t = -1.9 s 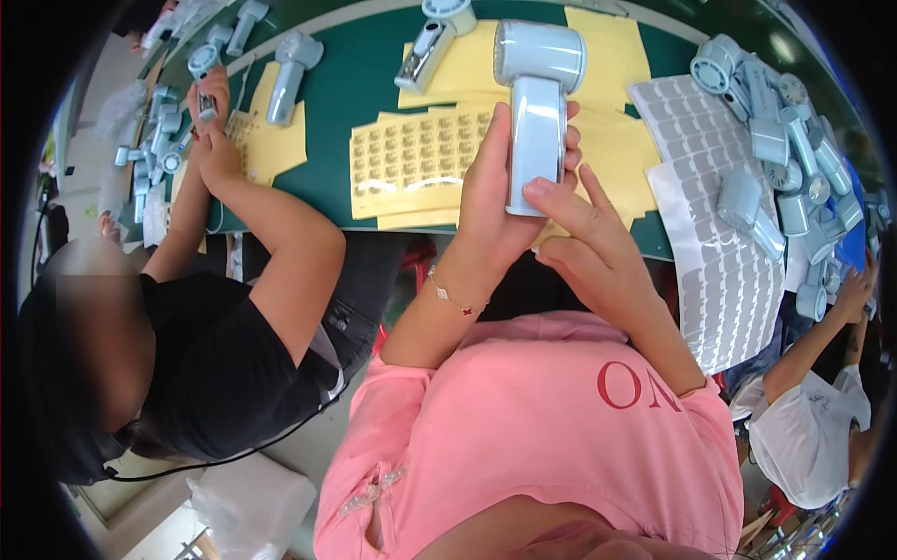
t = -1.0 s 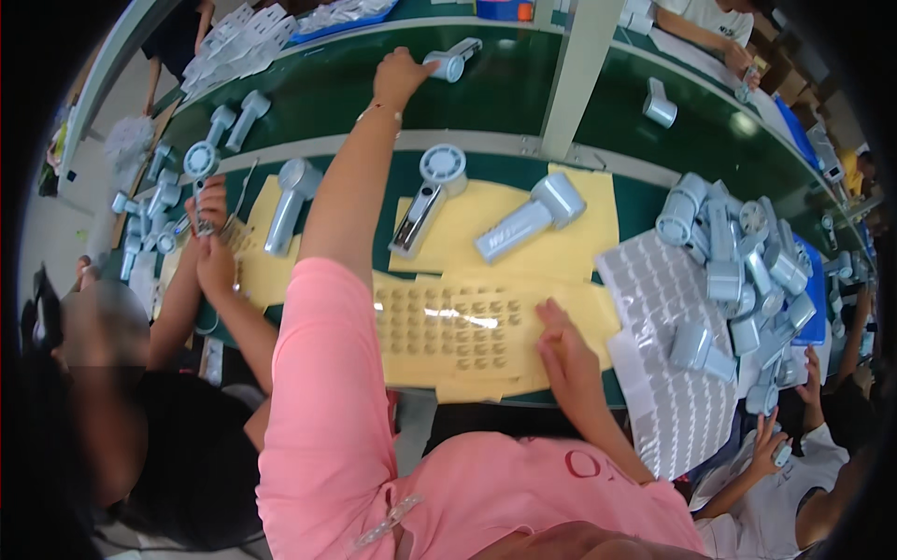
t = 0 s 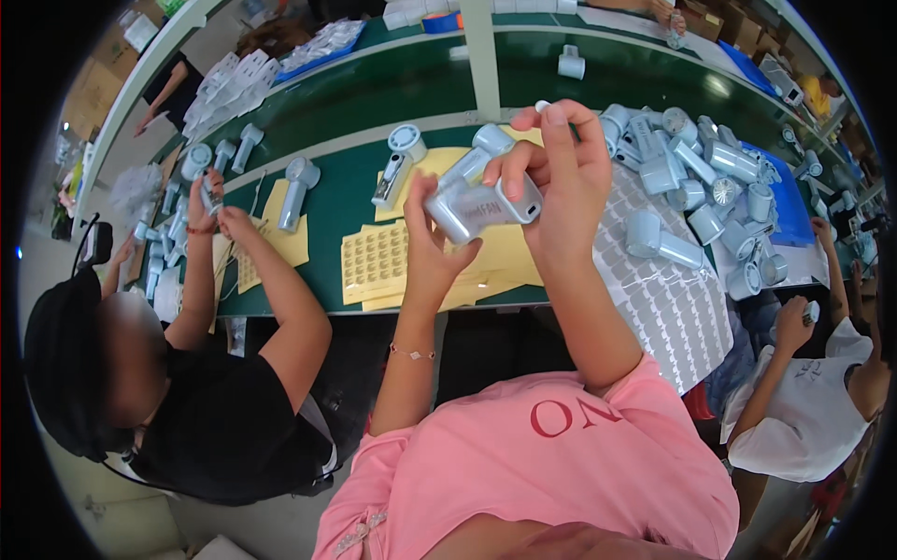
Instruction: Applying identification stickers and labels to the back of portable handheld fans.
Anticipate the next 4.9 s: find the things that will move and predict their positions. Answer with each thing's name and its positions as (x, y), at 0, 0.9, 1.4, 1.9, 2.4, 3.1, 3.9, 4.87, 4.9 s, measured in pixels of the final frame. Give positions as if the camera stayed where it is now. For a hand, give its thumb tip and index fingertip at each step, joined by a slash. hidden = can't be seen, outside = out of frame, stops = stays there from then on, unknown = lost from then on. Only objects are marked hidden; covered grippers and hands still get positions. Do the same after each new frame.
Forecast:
light blue handheld fan: (481, 207) (445, 216) (456, 199) (437, 198) (450, 219) (452, 225) (452, 229) (353, 178) (340, 175)
small white sticker-lifting tab: (541, 106) (487, 226) (493, 236) (500, 249) (470, 274) (469, 281) (470, 280) (567, 241) (564, 241)
left hand: (477, 244)/(433, 179) (450, 212)/(450, 233) (469, 202)/(452, 229) (424, 187)/(454, 208) (413, 192)/(479, 217) (411, 194)/(478, 211) (408, 201)/(477, 219) (343, 164)/(364, 181) (344, 164)/(342, 185)
right hand: (564, 112)/(547, 112) (488, 226)/(495, 226) (486, 230)/(495, 227) (500, 248)/(501, 251) (474, 266)/(477, 264) (473, 276)/(479, 270) (479, 274)/(485, 269) (573, 243)/(576, 240) (572, 244)/(575, 241)

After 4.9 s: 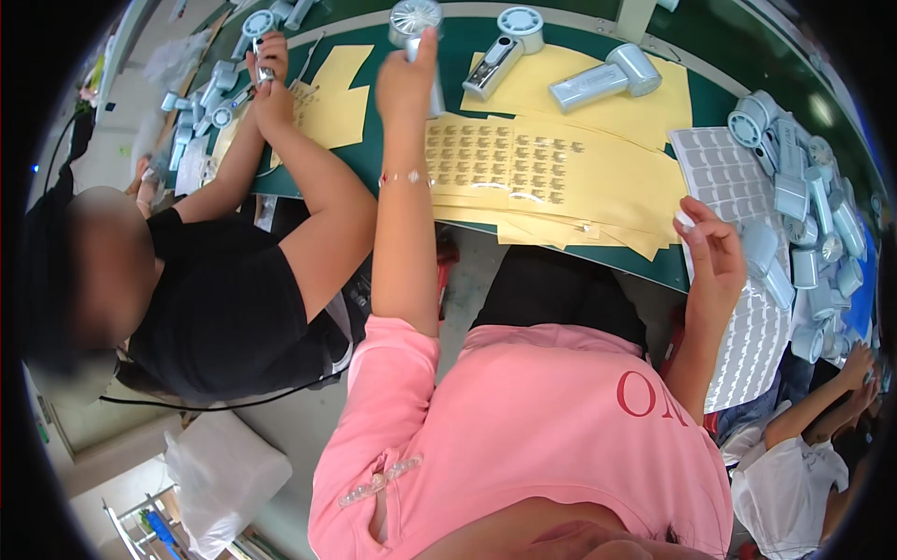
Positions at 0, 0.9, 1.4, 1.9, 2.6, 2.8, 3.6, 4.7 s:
light blue handheld fan: (422, 50) (389, 67) (389, 67) (389, 67) (389, 67) (389, 67) hidden hidden
light blue handheld fan: (502, 53) (555, 44) (570, 72) (588, 69) stops
light blue handheld fan: hidden hidden hidden hidden outside outside (575, 154) (564, 145)
small white sticker-lifting tab: (684, 220) (681, 216) (679, 222) hidden hidden hidden (518, 261) (597, 174)
left hand: (429, 38)/(420, 62) (549, 70)/(521, 50) (586, 84)/(538, 63) (595, 37)/(554, 23) outside outside (520, 146)/(587, 159) (584, 158)/(552, 151)
right hand: (691, 228)/(694, 225) (688, 236)/(694, 231) (685, 247)/(690, 242) (677, 252)/(682, 248) (706, 258)/(713, 254) (732, 225)/(727, 225) (555, 247)/(557, 243) (602, 174)/(606, 174)

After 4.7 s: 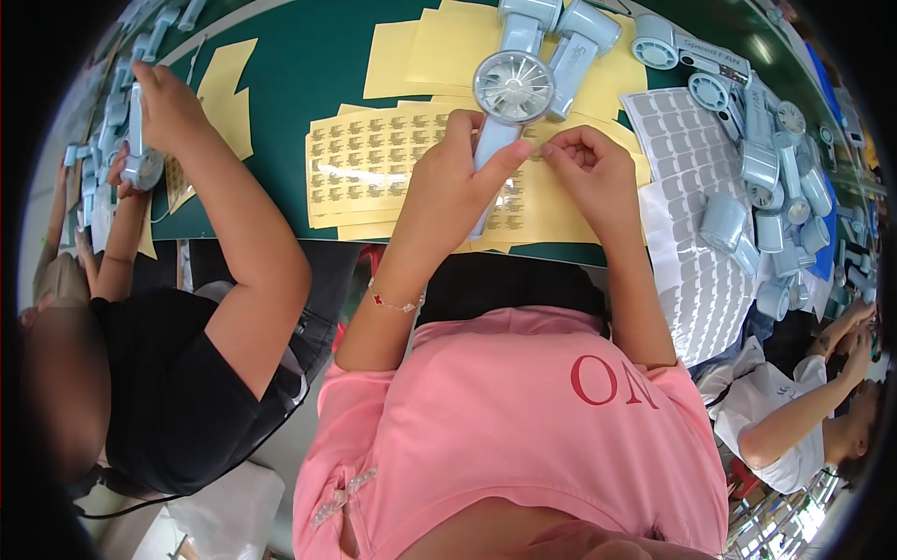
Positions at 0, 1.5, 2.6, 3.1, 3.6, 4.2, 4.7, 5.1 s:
light blue handheld fan: (502, 126) (513, 157) (525, 172) (524, 174) (524, 175) (299, 12) (282, 50) (282, 50)
light blue handheld fan: (687, 52) (687, 52) (687, 52) (687, 52) (687, 52) (687, 52) (687, 52) (705, 80)
small white sticker-lifting tab: (541, 150) (539, 259) (535, 259) (531, 261) (530, 260) (580, 228) hidden hidden
left hand: (530, 145)/(486, 132) (457, 101)/(545, 121) (471, 110)/(556, 139) (474, 112)/(555, 143) (477, 121)/(548, 150) (337, 16)/(289, 40) (599, 1)/outside (697, 85)/(724, 81)
right hand: (547, 149)/(552, 148) (549, 253)/(555, 243) (543, 259)/(550, 248) (539, 259)/(551, 253) (538, 259)/(554, 259) (588, 229)/(602, 225) (658, 264)/(667, 262) (743, 260)/(745, 259)

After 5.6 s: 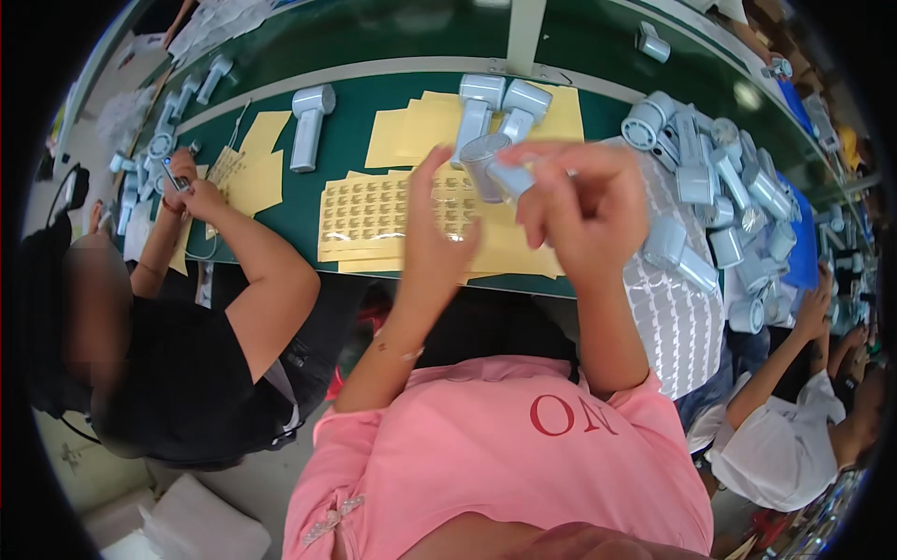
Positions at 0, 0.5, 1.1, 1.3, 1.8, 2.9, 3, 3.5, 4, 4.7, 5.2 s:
light blue handheld fan: (502, 169) (392, 170) (440, 179) (436, 177) (420, 162) (436, 196) (436, 196) (440, 199) (387, 154) (321, 129) (321, 129)
small white sticker-lifting tab: hidden (487, 200) (474, 201) (469, 204) (495, 246) (436, 258) (435, 258) (437, 257) (519, 244) (500, 217) (492, 219)
left hand: (484, 206)/(461, 157) (384, 167)/(430, 176) (456, 191)/(440, 214) (452, 187)/(445, 208) (403, 161)/(440, 167) (384, 171)/(479, 178) (384, 171)/(479, 179) (389, 174)/(481, 182) (369, 138)/(402, 153) (454, 112)/(410, 109) (495, 119)/(453, 121)
right hand: (543, 169)/(545, 160) (496, 203)/(500, 204) (484, 209)/(493, 209) (481, 217)/(491, 218) (513, 249)/(516, 252) (462, 260)/(468, 256) (461, 259)/(467, 256) (461, 261)/(469, 256) (536, 241)/(540, 246) (498, 220)/(503, 217) (472, 216)/(481, 213)

